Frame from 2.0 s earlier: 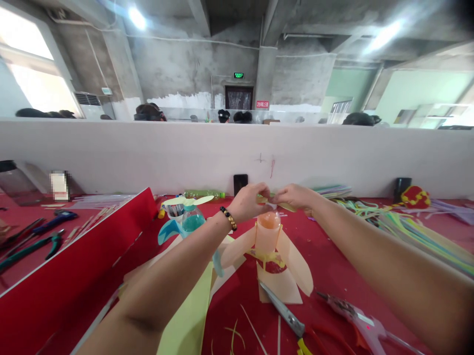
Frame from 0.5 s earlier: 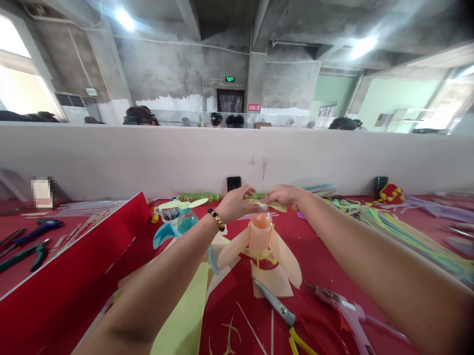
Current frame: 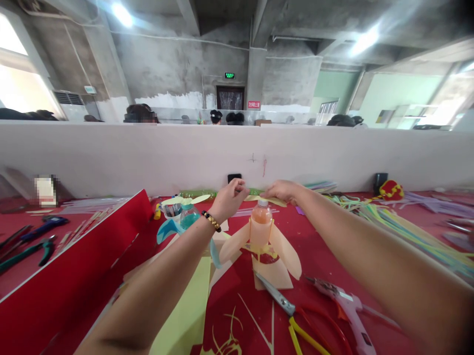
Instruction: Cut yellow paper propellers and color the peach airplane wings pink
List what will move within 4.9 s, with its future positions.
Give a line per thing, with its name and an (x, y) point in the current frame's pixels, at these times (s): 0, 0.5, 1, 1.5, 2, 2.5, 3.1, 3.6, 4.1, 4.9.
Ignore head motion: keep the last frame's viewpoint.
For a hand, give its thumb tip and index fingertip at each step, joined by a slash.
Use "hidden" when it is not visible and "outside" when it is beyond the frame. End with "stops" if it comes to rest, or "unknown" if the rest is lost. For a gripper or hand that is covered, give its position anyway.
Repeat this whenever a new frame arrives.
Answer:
peach bottle airplane with yellow propeller: (260, 233) (259, 234) (252, 240) (257, 246) (258, 351) outside (233, 353) (227, 347) (240, 352) (243, 330)
red and yellow scissors: (291, 312) (291, 312) (291, 312) (291, 312) (291, 312) (291, 312) (291, 312) (291, 312) (300, 318) (304, 273)
left hand: (248, 190)/(246, 185) (221, 239)/(222, 225) (224, 257)/(226, 243) (221, 253)/(209, 235) (225, 310)/(214, 272) (221, 308)/(222, 287) (230, 298)/(233, 275) (217, 271)/(224, 281) outside outside/(244, 354)
right hand: (255, 196)/(268, 199) (298, 201)/(288, 210) (261, 228)/(257, 212) (273, 215)/(261, 224) (288, 283)/(267, 281) (261, 311)/(241, 323) (277, 328)/(269, 347) outside/(320, 341) (327, 354)/(318, 328) unknown

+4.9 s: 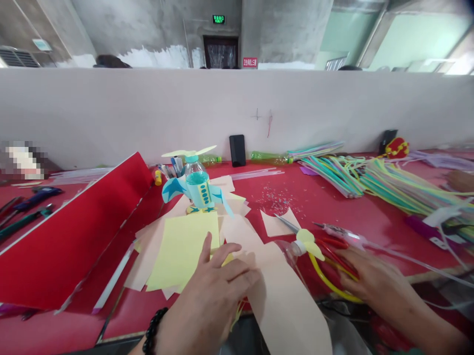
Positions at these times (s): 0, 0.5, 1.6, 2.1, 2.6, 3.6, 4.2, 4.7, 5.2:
peach bottle airplane with yellow propeller: (268, 259) (263, 261) (266, 257) (265, 261) (264, 265) (254, 273) (255, 272) (259, 267) (259, 267)
red and yellow scissors: (314, 218) (316, 199) (283, 193) stops
white marker with pink end: (114, 278) (114, 278) (114, 278) (118, 270) (122, 262) (166, 214) (228, 205) (244, 223) (246, 219)
left hand: (239, 292)/(266, 280) (234, 289)/(261, 282) (251, 316)/(265, 308) (129, 234)/(135, 233) (115, 279)/(118, 272) (170, 221)/(175, 206) (228, 197)/(228, 201) (246, 212)/(243, 218) (244, 212)/(245, 225)

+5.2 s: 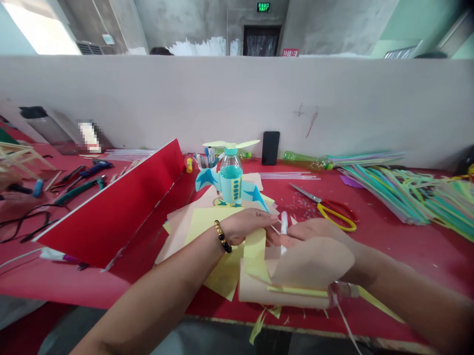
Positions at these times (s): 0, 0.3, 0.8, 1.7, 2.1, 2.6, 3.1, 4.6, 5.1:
peach bottle airplane with yellow propeller: (293, 282) (293, 282) (301, 278) (296, 275) (296, 275) (306, 283) (305, 281) hidden (294, 271)
white marker with pink end: (284, 226) (339, 236) (325, 223) (322, 218) (340, 208) (318, 218) (305, 238) (291, 228) (305, 219)
left hand: (283, 218)/(279, 232) (278, 225)/(275, 249) (277, 325)/(302, 288) (286, 227)/(282, 229) (272, 233)/(280, 237) (293, 277)/(305, 286) (289, 294)/(299, 306) unknown
right hand: (290, 251)/(289, 249) (324, 239)/(318, 230) (314, 225)/(314, 222) (304, 220)/(304, 221) (326, 206)/(325, 206) (305, 219)/(296, 220) (302, 282)/(289, 243) (289, 231)/(285, 230) (302, 228)/(294, 224)

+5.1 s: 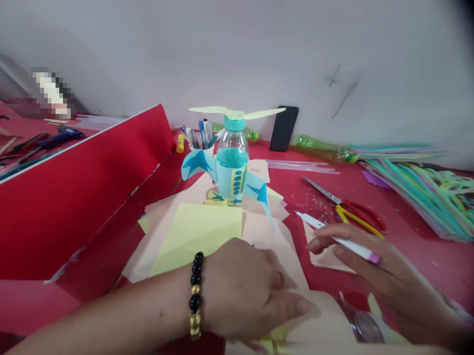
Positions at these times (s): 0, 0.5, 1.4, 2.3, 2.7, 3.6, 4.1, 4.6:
peach bottle airplane with yellow propeller: (318, 323) (309, 335) (303, 248) (301, 248) (303, 248) (313, 262) (315, 254) (310, 247)
white marker with pink end: (339, 240) (376, 329) (366, 280) (349, 343) (347, 325) (360, 343) (355, 336) (356, 335)
bunch of yellow paper scraps: outside outside outside outside outside (238, 274) (246, 238) (243, 243)
left hand: (314, 305)/(282, 302) (274, 296)/(254, 290) (242, 264)/(270, 240) (241, 260)/(269, 243) outside/(297, 340) (257, 305)/(240, 264) (270, 266)/(257, 223) outside
right hand: (331, 250)/(316, 240) outside/(331, 294) (342, 303)/(341, 281) outside/(334, 352) outside/(330, 328) outside/(340, 338) outside/(336, 333) outside/(337, 331)

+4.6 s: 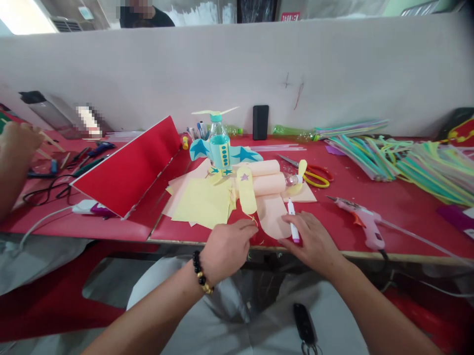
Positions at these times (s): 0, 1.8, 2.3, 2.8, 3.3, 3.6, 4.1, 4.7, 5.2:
white marker with pink end: (293, 220) (310, 201) (303, 229) (299, 205) (292, 206) (291, 206) (296, 206) (291, 205) (296, 206)
left hand: (246, 237)/(258, 233) (313, 312)/(336, 319) (271, 237)/(278, 227) (268, 239)/(278, 228) stops
right hand: (281, 238)/(284, 221) (300, 211)/(300, 203) (297, 235)/(292, 230) (285, 204)/(287, 205) (282, 203)/(283, 205) (281, 204)/(282, 206) (284, 204)/(285, 207) (281, 203)/(282, 205) (286, 204)/(287, 208)

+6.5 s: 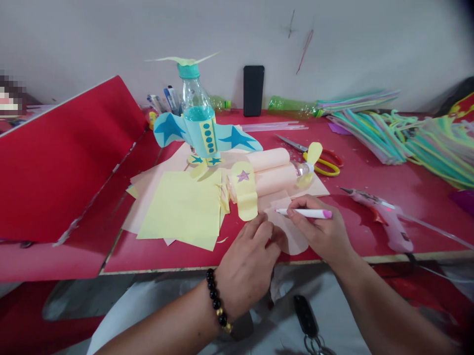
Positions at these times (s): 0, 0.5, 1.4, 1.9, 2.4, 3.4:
white marker with pink end: (304, 213) (305, 223) (297, 219) (316, 205) (322, 204) (323, 205)
right hand: (291, 209)/(291, 213) (290, 222)/(291, 227) (283, 220)/(287, 222) (301, 204)/(304, 208) (307, 201)/(311, 206) (309, 202)/(313, 206)

